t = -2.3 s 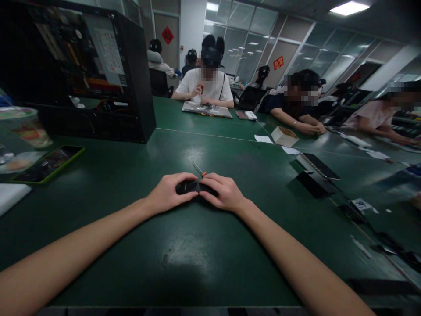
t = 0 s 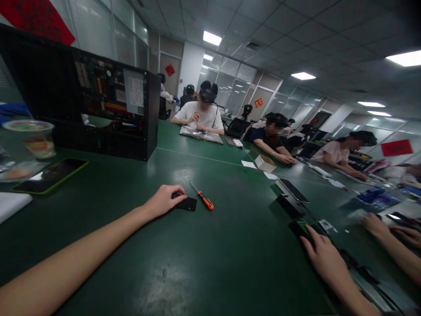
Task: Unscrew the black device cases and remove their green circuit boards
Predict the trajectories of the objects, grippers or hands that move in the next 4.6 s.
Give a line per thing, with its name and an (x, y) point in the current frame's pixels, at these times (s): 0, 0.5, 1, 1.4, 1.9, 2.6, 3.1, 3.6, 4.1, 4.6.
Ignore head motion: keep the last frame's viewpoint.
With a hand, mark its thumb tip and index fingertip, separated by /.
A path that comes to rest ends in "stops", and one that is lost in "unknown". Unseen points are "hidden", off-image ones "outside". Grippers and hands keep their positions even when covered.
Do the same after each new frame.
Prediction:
black device case with green circuit board: (304, 231) (305, 230) (318, 234) (317, 240) (310, 240) stops
flat black case cover: (185, 203) (190, 203) (192, 203) (191, 203) (200, 217) (204, 212) (217, 218) (319, 235) stops
left hand: (186, 197)/(186, 197) (188, 200)/(192, 198) (190, 201)/(193, 198) (190, 201)/(193, 199) (197, 210)/(199, 204) (199, 212)/(200, 212) (199, 213)/(201, 210) (197, 214)/(198, 217) stops
right hand: (300, 235)/(302, 226) (304, 233)/(308, 225) (317, 237)/(318, 226) (322, 241)/(319, 230) (282, 227)/(285, 214) (206, 216)/(205, 215) (214, 213)/(208, 205) (314, 228)/(317, 226) (320, 226)/(323, 224) (319, 229)/(321, 228)

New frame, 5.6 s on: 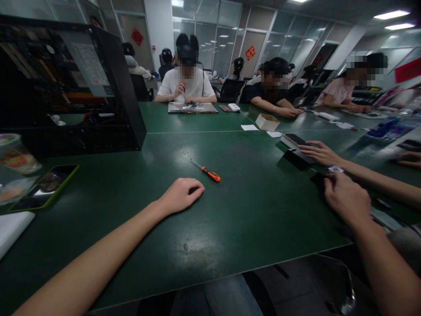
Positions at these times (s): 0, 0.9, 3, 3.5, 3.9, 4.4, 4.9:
closed black device case: (298, 159) (298, 159) hidden (206, 176) (199, 184) (200, 183) (196, 186)
left hand: (204, 189)/(205, 193) (204, 190)/(205, 193) (204, 189)/(205, 192) (193, 177)/(192, 163) (198, 186)/(198, 177) (195, 185)/(194, 169) (202, 192)/(193, 172)

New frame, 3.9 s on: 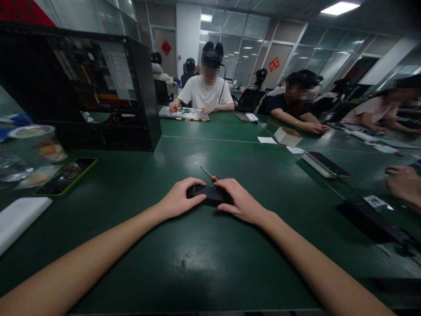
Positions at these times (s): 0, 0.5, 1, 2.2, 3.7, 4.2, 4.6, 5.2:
orange and black screwdriver: (213, 177) (213, 177) (213, 177) (230, 183) (230, 173) (226, 173) (225, 168) (229, 176)
left hand: (205, 197)/(207, 187) (202, 195)/(203, 178) (208, 204)/(202, 180) (211, 204)/(203, 177) stops
right hand: (215, 208)/(212, 186) (218, 197)/(214, 193) (216, 198)/(212, 198) (229, 182)/(229, 179) (220, 175)/(227, 176) (216, 168)/(221, 167) (216, 152)/(228, 152) (225, 175)/(213, 174)

